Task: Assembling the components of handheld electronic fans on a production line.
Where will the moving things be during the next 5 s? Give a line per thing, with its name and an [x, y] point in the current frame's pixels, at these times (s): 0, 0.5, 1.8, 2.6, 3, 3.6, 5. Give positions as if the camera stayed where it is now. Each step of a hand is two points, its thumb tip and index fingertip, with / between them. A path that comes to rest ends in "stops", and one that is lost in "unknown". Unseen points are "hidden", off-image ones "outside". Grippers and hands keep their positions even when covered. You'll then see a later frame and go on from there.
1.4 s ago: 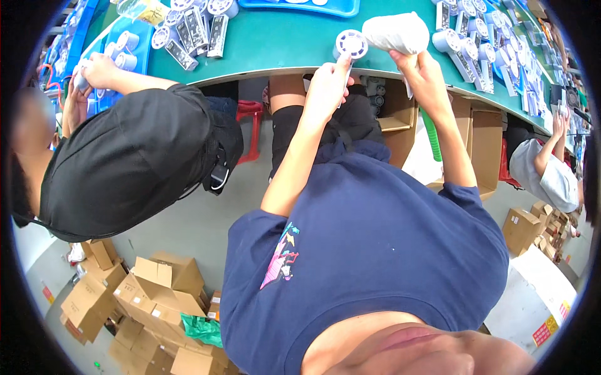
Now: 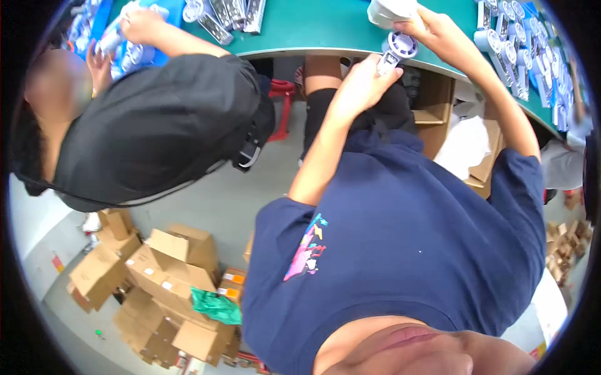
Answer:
lavender handheld fan: [396, 52] [394, 57] [398, 49] [391, 49] [386, 12] outside outside
cloth-wrapped mallet with green handle: [402, 17] [405, 25] [448, 41] [443, 24] [421, 18] [441, 15] [441, 15]
left hand: [401, 73]/[386, 68] [399, 71]/[387, 71] [401, 70]/[389, 73] [395, 70]/[384, 72] [381, 19]/[385, 26] outside [340, 23]/[337, 31]
right hand: [401, 27]/[397, 12] [417, 29]/[424, 38] [442, 41]/[440, 31] [421, 21]/[421, 10] [419, 0]/outside outside/[416, 8] outside

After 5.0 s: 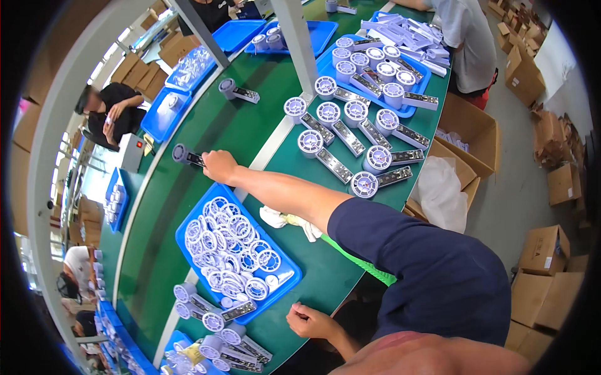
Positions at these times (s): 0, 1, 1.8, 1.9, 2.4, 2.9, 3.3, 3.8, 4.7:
lavender handheld fan: [188, 157] [187, 160] [188, 162] [188, 161] [188, 159] [196, 155] [196, 171] [196, 171] hidden
lavender handheld fan: [377, 181] [377, 181] [377, 181] [377, 181] [377, 181] [377, 181] [377, 181] [377, 181] [371, 192]
right hand: [205, 167]/[209, 162] [202, 170]/[208, 164] [201, 176]/[208, 167] [201, 177]/[208, 167] [204, 178]/[210, 169] [207, 176]/[214, 152] [222, 170]/[225, 148] [389, 180]/[388, 163] [384, 205]/[386, 194]

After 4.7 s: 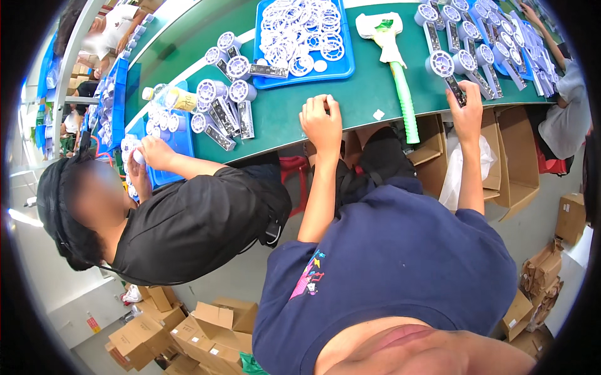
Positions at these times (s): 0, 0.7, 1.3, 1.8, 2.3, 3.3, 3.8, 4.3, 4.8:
lavender handheld fan: [448, 76] [300, 139] [330, 130] [338, 125] [340, 128] [332, 135] [328, 128] stops
small white round cap: [320, 66] [321, 66] [339, 73] [343, 109] [344, 110] [329, 119] stops
white ring-shaped fan cover: hidden hidden hidden hidden hidden [332, 44] [324, 114] stops
left hand: [329, 99]/[328, 102] [309, 139]/[313, 143] [331, 137]/[336, 140] [341, 134]/[343, 134] [343, 137]/[345, 138] [326, 141]/[338, 140] [323, 136]/[336, 137] [324, 137]/[337, 138] [322, 132]/[336, 137]
right hand: [449, 91]/[458, 85] [325, 77]/[325, 72] [336, 78]/[343, 75] [349, 120]/[346, 106] [349, 119]/[350, 104] [329, 55]/[339, 39] [334, 124]/[320, 97] stops

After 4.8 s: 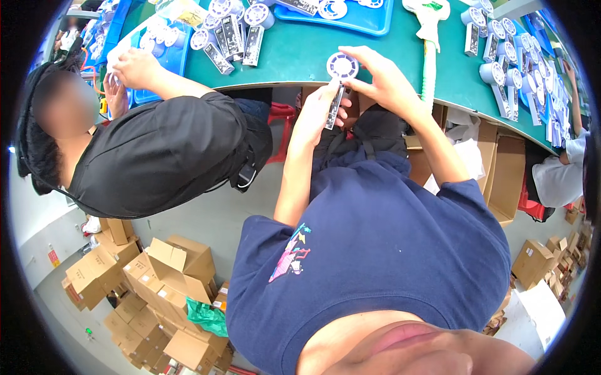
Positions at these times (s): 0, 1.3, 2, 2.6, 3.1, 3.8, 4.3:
cloth-wrapped mallet with green handle: [430, 45] [430, 53] [448, 76] [435, 92] [432, 92] [448, 78] [439, 99]
lavender handheld fan: [339, 82] [341, 86] [375, 89] [379, 89] [379, 90] [377, 80] [366, 83]
small white round cap: [343, 66] [344, 71] [381, 78] [387, 77] [386, 78] [384, 67] [372, 68]
white ring-shaped fan cover: [343, 66] [344, 71] [381, 78] [387, 77] [386, 78] [384, 67] [372, 68]
left hand: [333, 80]/[345, 90] [340, 87]/[348, 95] [374, 90]/[374, 105] [379, 88]/[376, 109] [380, 89]/[376, 108] [381, 79]/[378, 95] [364, 79]/[368, 94]
right hand: [349, 80]/[342, 48] [410, 26]/[429, 12] [435, 55]/[441, 46] [413, 74]/[414, 64] [409, 78]/[412, 71] [429, 54]/[429, 57] [413, 88]/[422, 69]

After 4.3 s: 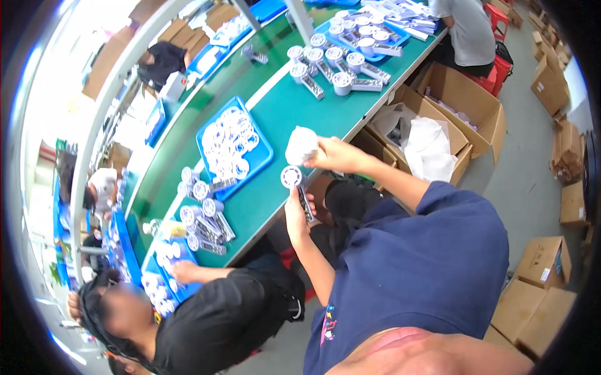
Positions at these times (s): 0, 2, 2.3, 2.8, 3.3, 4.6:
cloth-wrapped mallet with green handle: [319, 153] [346, 168] [344, 168] [338, 169] [333, 171] [329, 173]
right hand: [308, 164]/[305, 146] [324, 168]/[324, 155] [323, 168]/[323, 154] [317, 171]/[316, 155] [311, 173]/[310, 153] [308, 173]/[313, 149]

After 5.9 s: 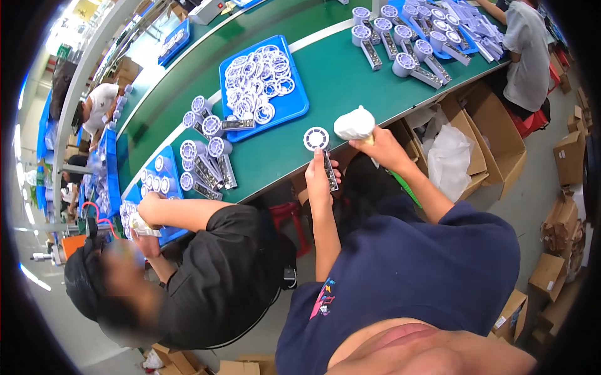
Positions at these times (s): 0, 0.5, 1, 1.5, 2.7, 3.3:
cloth-wrapped mallet with green handle: [373, 146] [372, 138] [361, 137] stops
right hand: [354, 142]/[357, 127] [352, 133]/[359, 113] stops

